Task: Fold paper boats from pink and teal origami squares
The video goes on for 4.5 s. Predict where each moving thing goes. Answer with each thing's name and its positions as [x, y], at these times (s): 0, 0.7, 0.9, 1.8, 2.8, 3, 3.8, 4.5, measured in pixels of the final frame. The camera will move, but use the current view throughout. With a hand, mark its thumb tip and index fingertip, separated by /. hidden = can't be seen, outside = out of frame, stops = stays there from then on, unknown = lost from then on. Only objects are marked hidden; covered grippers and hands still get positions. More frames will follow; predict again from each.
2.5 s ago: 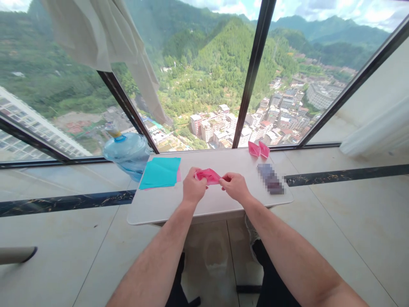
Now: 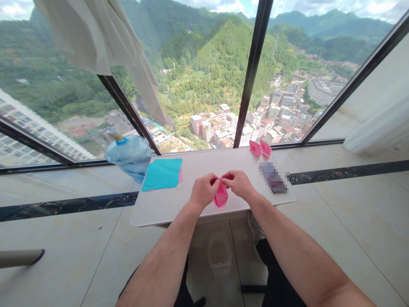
pink origami paper boat: [221, 194] [221, 196] [220, 197] [221, 199] [216, 186] stops
left hand: [217, 181]/[219, 183] [216, 182]/[218, 185] [216, 182]/[219, 184] [216, 183]/[221, 187] [204, 180]/[209, 182] [208, 182]/[211, 182] [213, 185]/[214, 184] [212, 186]/[213, 186]
right hand: [223, 181]/[222, 180] [221, 182]/[220, 183] [221, 182]/[220, 184] [223, 183]/[222, 187] [218, 187]/[220, 188] [220, 188]/[221, 189] [222, 186]/[222, 190] [219, 189]/[218, 192]

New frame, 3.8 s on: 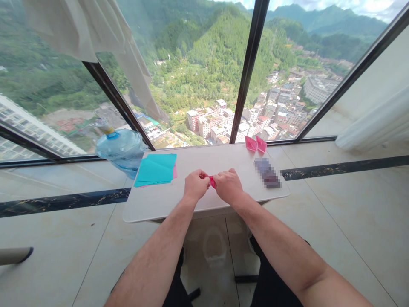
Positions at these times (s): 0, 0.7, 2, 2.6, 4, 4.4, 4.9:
pink origami paper boat: [212, 182] [209, 182] [218, 175] [214, 177] [210, 177] [209, 176] [200, 169]
left hand: [207, 181]/[209, 180] [206, 181]/[207, 182] [218, 171]/[216, 169] [214, 170]/[212, 171] [211, 169]/[208, 171] [209, 168]/[207, 171] [197, 163]/[195, 168]
right hand: [216, 181]/[217, 185] [214, 184]/[212, 188] [216, 171]/[216, 173] [213, 175]/[213, 175] [211, 184]/[212, 186] [209, 185]/[211, 188] [204, 178]/[208, 170]

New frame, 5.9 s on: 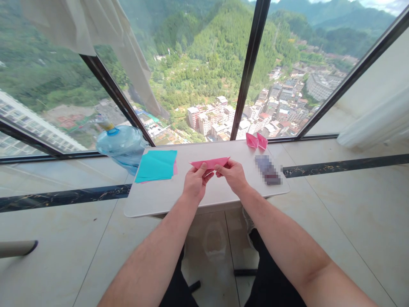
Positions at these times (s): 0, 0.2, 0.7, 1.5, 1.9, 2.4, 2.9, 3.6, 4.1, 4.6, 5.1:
pink origami paper boat: [210, 164] [209, 163] [208, 164] [206, 163] [197, 165] [202, 165] [202, 165] [206, 164] [216, 163] stops
right hand: [214, 165]/[215, 165] [213, 166]/[214, 165] [213, 167]/[213, 166] [214, 165]/[214, 166] [214, 168]/[218, 158] [219, 167]/[218, 167] [217, 170]/[220, 169] [217, 166]/[219, 163] [218, 167]/[219, 167] [219, 167]/[221, 168] [219, 168]/[222, 169]

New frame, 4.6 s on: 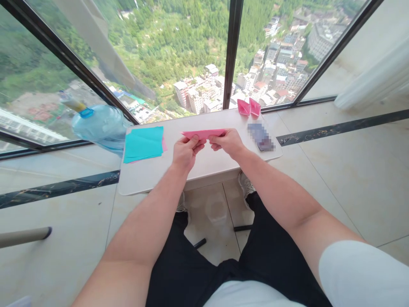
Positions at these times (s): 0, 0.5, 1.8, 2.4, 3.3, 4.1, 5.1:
pink origami paper boat: [204, 134] [204, 135] [207, 140] [205, 138] [205, 144] [203, 142] [206, 140]
left hand: [200, 133]/[198, 136] [195, 135]/[188, 138] [192, 144]/[190, 145] [189, 143]/[188, 144] [197, 147]/[200, 148] [206, 148]/[200, 155] [208, 148]/[203, 155]
right hand: [207, 138]/[209, 139] [207, 139]/[210, 140] [210, 139]/[212, 139] [210, 139]/[211, 139] [207, 146]/[208, 148] [207, 144]/[209, 146] [208, 140]/[213, 142]

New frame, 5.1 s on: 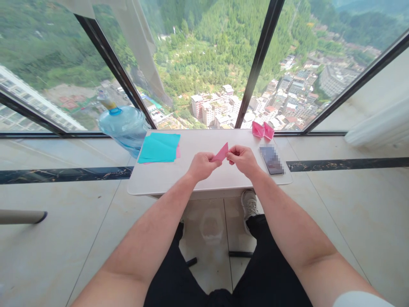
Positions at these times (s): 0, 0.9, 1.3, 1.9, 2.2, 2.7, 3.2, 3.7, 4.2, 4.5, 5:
pink origami paper boat: [221, 154] [224, 152] [224, 152] [226, 151] [223, 156] [220, 162] [223, 163] [217, 160] [216, 158] stops
left hand: [221, 162]/[215, 168] [218, 163]/[212, 167] [220, 158]/[219, 165] [225, 160]/[224, 151] [225, 160]/[218, 147] [217, 161]/[219, 157] [218, 163]/[220, 159] [216, 164]/[217, 158] [216, 164]/[215, 154] stops
right hand: [223, 155]/[227, 157] [230, 150]/[233, 152] [228, 150]/[231, 152] [221, 152]/[224, 150] [221, 153]/[220, 150] [222, 158]/[222, 163] [224, 156]/[225, 162] [222, 161]/[221, 163] [220, 159]/[220, 157] [218, 159]/[218, 159] [219, 159]/[219, 161]

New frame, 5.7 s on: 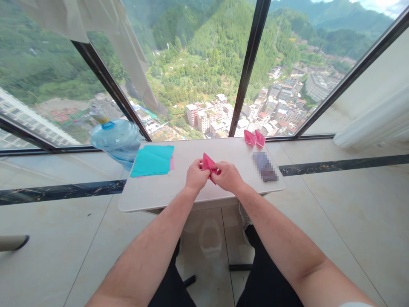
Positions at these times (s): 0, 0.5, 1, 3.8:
pink origami paper boat: [209, 165] [209, 168] [209, 168] [244, 135]
right hand: [213, 173]/[211, 173] [213, 173]/[211, 178] [213, 173]/[213, 177] [242, 139]/[247, 140]

